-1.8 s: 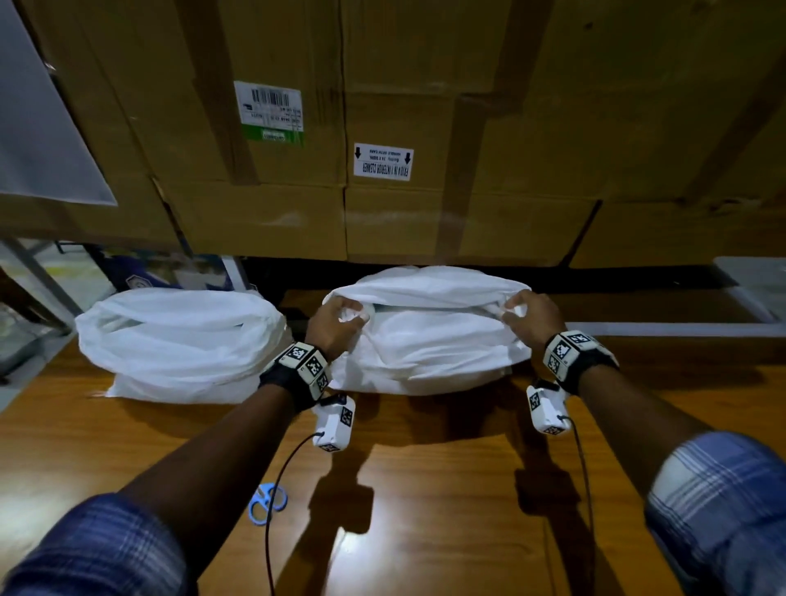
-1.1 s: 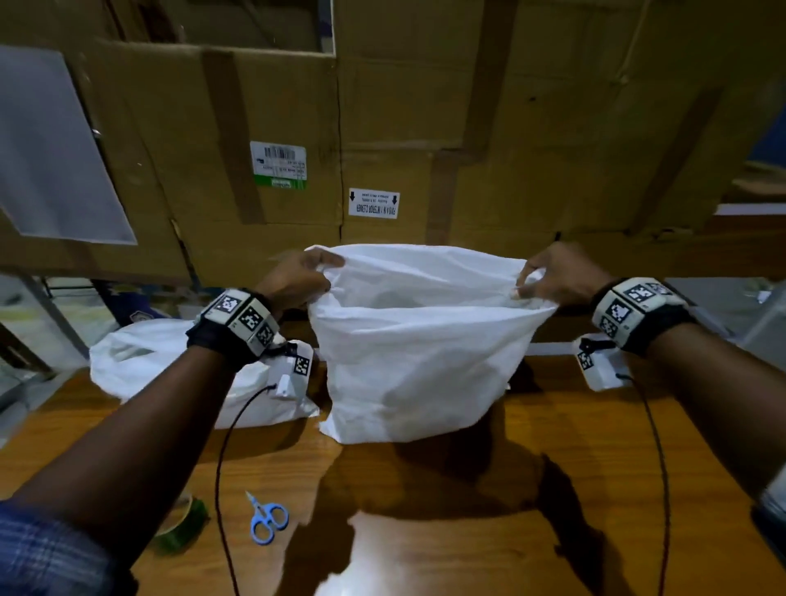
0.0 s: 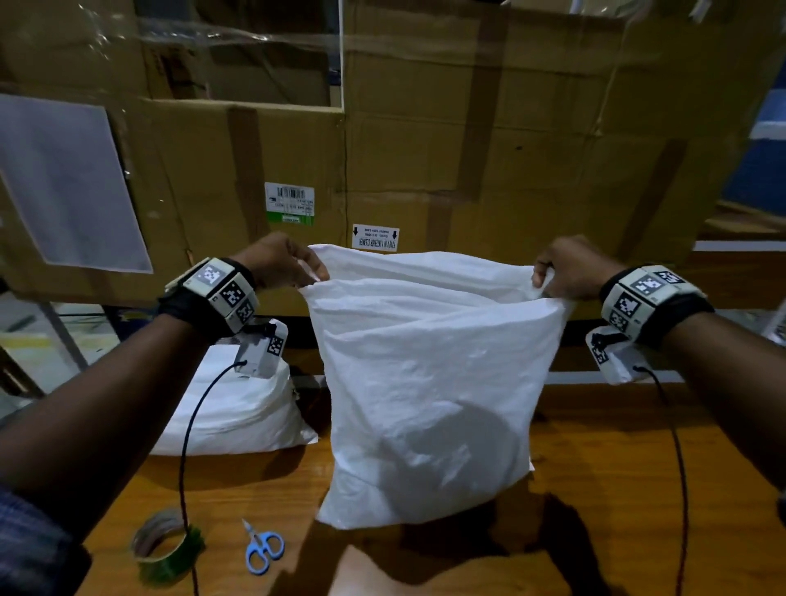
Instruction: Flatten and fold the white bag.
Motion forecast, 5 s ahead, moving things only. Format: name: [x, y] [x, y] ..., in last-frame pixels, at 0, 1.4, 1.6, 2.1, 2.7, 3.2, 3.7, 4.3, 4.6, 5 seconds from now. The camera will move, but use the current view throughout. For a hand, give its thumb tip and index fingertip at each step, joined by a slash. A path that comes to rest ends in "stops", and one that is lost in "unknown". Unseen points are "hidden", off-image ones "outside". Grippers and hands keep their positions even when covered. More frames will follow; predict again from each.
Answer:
white woven bag: [432, 383] [429, 356] [430, 356] [433, 359] [434, 354] [431, 347] [426, 351] [430, 344] [424, 341] [422, 330]
left hand: [314, 285]/[324, 278] [291, 260]/[305, 255] [289, 248]/[301, 246] [298, 215]/[296, 216] [278, 213]/[307, 224] [274, 209]/[305, 226] [309, 226]/[287, 228] [293, 212]/[295, 197] [293, 203]/[301, 198] [303, 200]/[318, 201]
right hand: [548, 293]/[538, 289] [545, 265]/[549, 254] [553, 256]/[546, 251] [561, 250]/[554, 244] [593, 222]/[564, 227] [580, 219]/[552, 220] [557, 252]/[574, 245] [572, 232]/[578, 207] [583, 236]/[580, 226] [566, 221]/[554, 230]

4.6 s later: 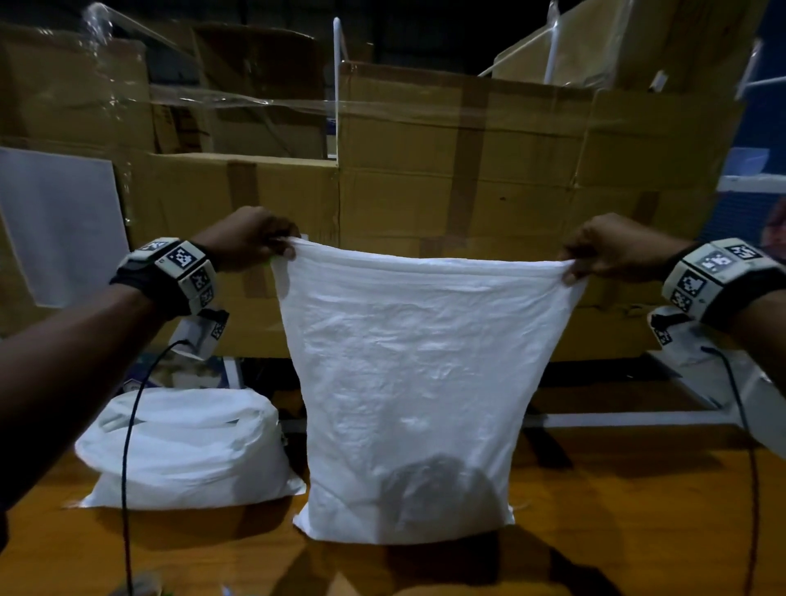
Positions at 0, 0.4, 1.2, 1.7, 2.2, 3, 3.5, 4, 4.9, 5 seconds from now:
white woven bag: [415, 386] [414, 374] [415, 469] [415, 523] [413, 483] [414, 536] [409, 546] [412, 538] [416, 533] [418, 534]
left hand: [288, 251]/[295, 245] [298, 247]/[313, 248] unknown
right hand: [567, 282]/[564, 273] [550, 268]/[539, 276] unknown

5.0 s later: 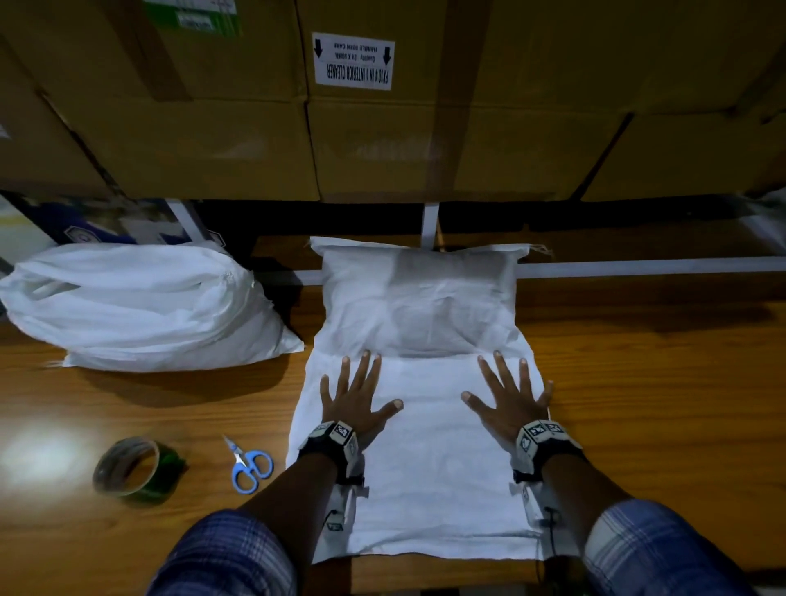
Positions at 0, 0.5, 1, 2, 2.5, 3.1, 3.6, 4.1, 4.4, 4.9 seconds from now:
white woven bag: [426, 396] [420, 388] [420, 393] [421, 401] [415, 407] [416, 388] [425, 389] [429, 396] [425, 397] [432, 411]
left hand: [402, 398]/[377, 355] [405, 391]/[376, 356] [408, 397]/[384, 356] [401, 544]/[382, 451] [398, 519]/[377, 438] [410, 425]/[383, 356] [413, 425]/[384, 354] [400, 486]/[372, 403] [402, 487]/[373, 406] [385, 571]/[365, 461]
right hand: [464, 391]/[480, 358] [406, 396]/[423, 361] [433, 390]/[450, 356] [415, 504]/[432, 451] [473, 481]/[492, 436] [408, 402]/[426, 359] [465, 385]/[488, 354] [411, 464]/[429, 413] [480, 469]/[504, 423] [449, 527]/[471, 458]

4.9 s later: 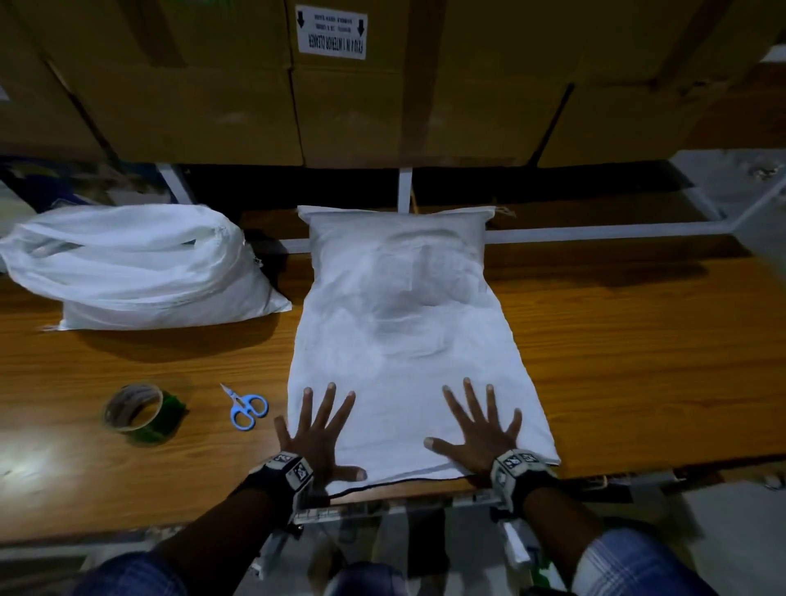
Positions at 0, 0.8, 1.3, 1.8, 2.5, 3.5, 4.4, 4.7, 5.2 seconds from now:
white woven bag: [410, 349] [408, 347] [407, 346] [406, 342] [407, 343] [407, 337] [407, 330] stops
left hand: [372, 479]/[352, 394] [320, 506]/[333, 474] [310, 479]/[321, 480] [314, 457]/[307, 457] [308, 468]/[308, 473] [297, 448]/[307, 451] [304, 448]/[311, 450] [293, 441]/[299, 438] [301, 450]/[304, 444]
right hand: [427, 442]/[445, 390] [525, 479]/[499, 454] [529, 455]/[524, 456] [538, 440]/[529, 438] [535, 450]/[529, 447] [545, 439]/[534, 438] [529, 420]/[527, 424] [537, 413]/[531, 413] [528, 422]/[524, 421]

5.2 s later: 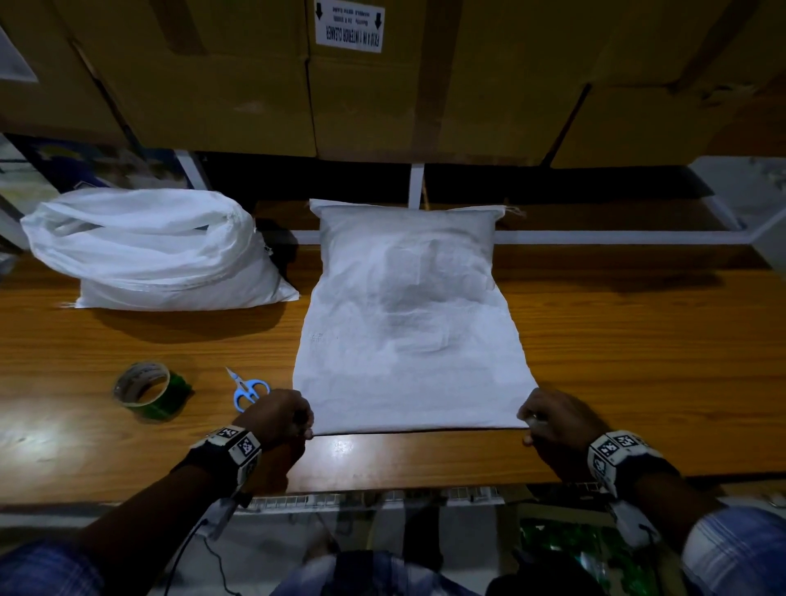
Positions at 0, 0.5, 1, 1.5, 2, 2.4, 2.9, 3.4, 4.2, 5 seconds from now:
white woven bag: [411, 322] [412, 316] [411, 314] [411, 308] [411, 306] [410, 302] [409, 299] [409, 299] [409, 300] [408, 292]
left hand: [301, 437]/[305, 431] [306, 414]/[312, 407] [313, 413]/[319, 408] [310, 399]/[314, 395] [315, 398]/[320, 393] [318, 390]/[317, 387] [310, 385]/[320, 381] [336, 392]/[343, 372] [354, 404]/[361, 371] [329, 374]/[335, 367]
right hand: [528, 423]/[525, 422] [537, 412]/[522, 411] [529, 415]/[519, 415] [527, 401]/[520, 403] [520, 395]/[511, 397] [517, 383]/[517, 394] [497, 406]/[487, 385] [396, 408]/[402, 371] [501, 395]/[503, 369] [518, 370]/[502, 361]

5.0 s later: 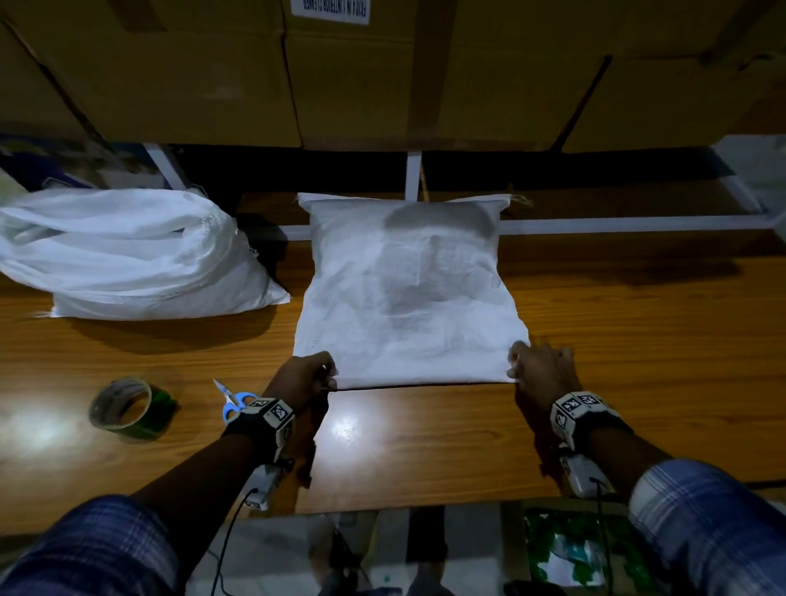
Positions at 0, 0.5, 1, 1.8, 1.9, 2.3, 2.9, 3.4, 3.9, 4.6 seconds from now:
white woven bag: [409, 295] [411, 293] [408, 293] [408, 293] [408, 291] [409, 285] [414, 284] [412, 284] [412, 284] [411, 276]
left hand: [326, 386]/[332, 379] [334, 380]/[334, 374] [404, 409]/[397, 369] [338, 405]/[350, 380] [335, 398]/[351, 379] [337, 365]/[338, 360] [348, 366]/[351, 353] [387, 383]/[390, 353] [336, 386]/[355, 359] [338, 342]/[340, 338]
right hand: [528, 377]/[512, 367] [450, 387]/[444, 349] [406, 401]/[403, 368] [519, 372]/[514, 377] [520, 369]/[514, 368] [523, 358]/[517, 355] [408, 387]/[408, 354] [440, 378]/[434, 350] [514, 374]/[511, 347] [508, 347]/[500, 330]

